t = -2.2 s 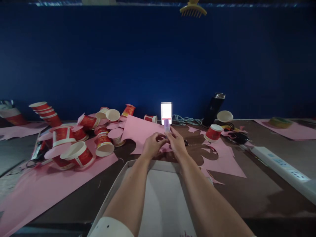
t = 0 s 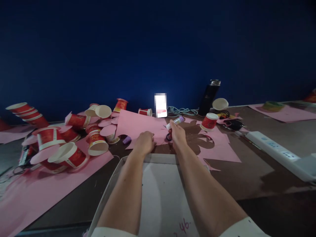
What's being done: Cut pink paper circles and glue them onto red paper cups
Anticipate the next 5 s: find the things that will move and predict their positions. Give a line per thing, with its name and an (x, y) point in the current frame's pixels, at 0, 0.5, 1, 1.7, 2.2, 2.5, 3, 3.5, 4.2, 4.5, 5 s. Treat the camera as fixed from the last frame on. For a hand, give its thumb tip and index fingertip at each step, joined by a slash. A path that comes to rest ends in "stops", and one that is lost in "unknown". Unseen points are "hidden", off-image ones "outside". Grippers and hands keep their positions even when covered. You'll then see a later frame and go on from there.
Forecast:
purple and white glue stick: (175, 122) (167, 124) (162, 129) (163, 128) (165, 127) (163, 127) (165, 126) (167, 126) (168, 126) (167, 127) (163, 131)
left hand: (155, 141)/(155, 136) (155, 147)/(154, 144) (157, 145)/(154, 144) (161, 141)/(158, 142) (154, 138)/(155, 139) (154, 139)/(155, 141) (159, 140)/(158, 140) (163, 143)/(159, 142) (159, 139)/(158, 141) (158, 140)/(158, 140) (156, 139)/(156, 139)
right hand: (170, 120)/(169, 128) (161, 125)/(162, 131) (157, 129)/(158, 135) (158, 127)/(160, 131) (158, 128)/(161, 133) (157, 130)/(161, 132) (159, 128)/(162, 132) (161, 127)/(163, 131) (162, 126)/(163, 130) (160, 127)/(162, 130) (157, 137)/(160, 138)

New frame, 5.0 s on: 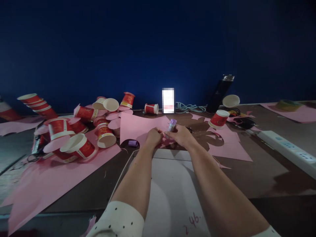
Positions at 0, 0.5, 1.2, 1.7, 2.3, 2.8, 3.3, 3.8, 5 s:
purple and white glue stick: (171, 126) (168, 130) (173, 125) (168, 131) (178, 123) (182, 122) (185, 122) (182, 122) (181, 121)
pink paper circle: (167, 138) (165, 138) (167, 137) (166, 137) (168, 135) (165, 118) (170, 120) (169, 118) (169, 117)
left hand: (163, 134)/(163, 134) (162, 134)/(163, 135) (162, 136)/(163, 135) (162, 135)/(163, 136) (162, 133)/(162, 134) (162, 121)/(163, 120) (163, 120)/(161, 115) (161, 119)/(161, 123) (165, 122)/(163, 123)
right hand: (165, 132)/(168, 133) (167, 137)/(167, 135) (170, 132)/(172, 132) (168, 138)/(168, 137) (171, 127)/(173, 129) (174, 122)/(175, 123) (174, 121)/(177, 124) (172, 122)/(176, 125) (172, 122)/(175, 126)

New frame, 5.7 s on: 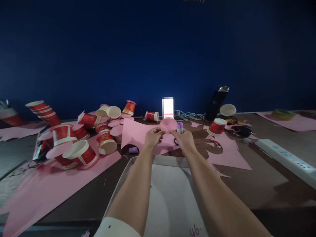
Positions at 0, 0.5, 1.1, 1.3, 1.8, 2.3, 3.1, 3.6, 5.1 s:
pink paper circle: (168, 126) (168, 126) (169, 127) (168, 127) (166, 128) (164, 127) (164, 126) (168, 126) (184, 127)
left hand: (166, 130)/(164, 131) (168, 131)/(165, 132) (169, 132)/(166, 133) (169, 132)/(166, 133) (167, 130)/(164, 131) (163, 127)/(163, 128) (166, 130)/(163, 132) (167, 133)/(164, 130) (163, 138)/(164, 132)

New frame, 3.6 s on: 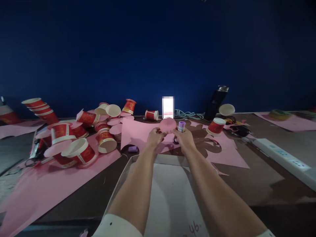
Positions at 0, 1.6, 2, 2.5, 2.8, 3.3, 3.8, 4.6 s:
purple and white glue stick: (181, 127) hidden (193, 133) (188, 140) (186, 139) (187, 140) (183, 137) (193, 130)
pink paper circle: (168, 125) (183, 125) stops
red paper cup: (216, 126) hidden (185, 118) (174, 124) (174, 125) (173, 126) (172, 126) (166, 130)
left hand: (167, 132)/(163, 129) (163, 137)/(163, 131) (160, 135)/(161, 129) (158, 139)/(159, 130) (158, 137)/(158, 130) (157, 138)/(156, 131) (170, 137)/(164, 120) (170, 136)/(163, 128)

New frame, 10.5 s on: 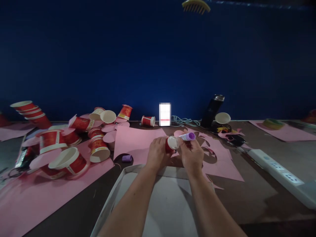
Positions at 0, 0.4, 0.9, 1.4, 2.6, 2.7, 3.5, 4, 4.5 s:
purple and white glue stick: (186, 138) (182, 136) (182, 137) (180, 138) (176, 138) (179, 136) (184, 137) (190, 137) (190, 129)
red paper cup: (170, 145) (170, 146) (169, 145) (170, 147) (167, 145) (167, 143) (166, 142) (162, 138) (158, 138)
left hand: (172, 151)/(170, 138) (172, 152)/(171, 140) (170, 151)/(167, 138) (172, 153)/(169, 141) (171, 151)/(167, 143) (171, 149)/(167, 143) (173, 145)/(167, 140) (157, 133)/(160, 134) (153, 133)/(157, 132)
right hand: (181, 137)/(183, 132) (177, 139)/(178, 134) (175, 141)/(177, 134) (174, 141)/(175, 138) (171, 143)/(172, 137) (173, 141)/(175, 136) (179, 139)/(180, 135) (187, 136)/(186, 133) (190, 123)/(184, 128)

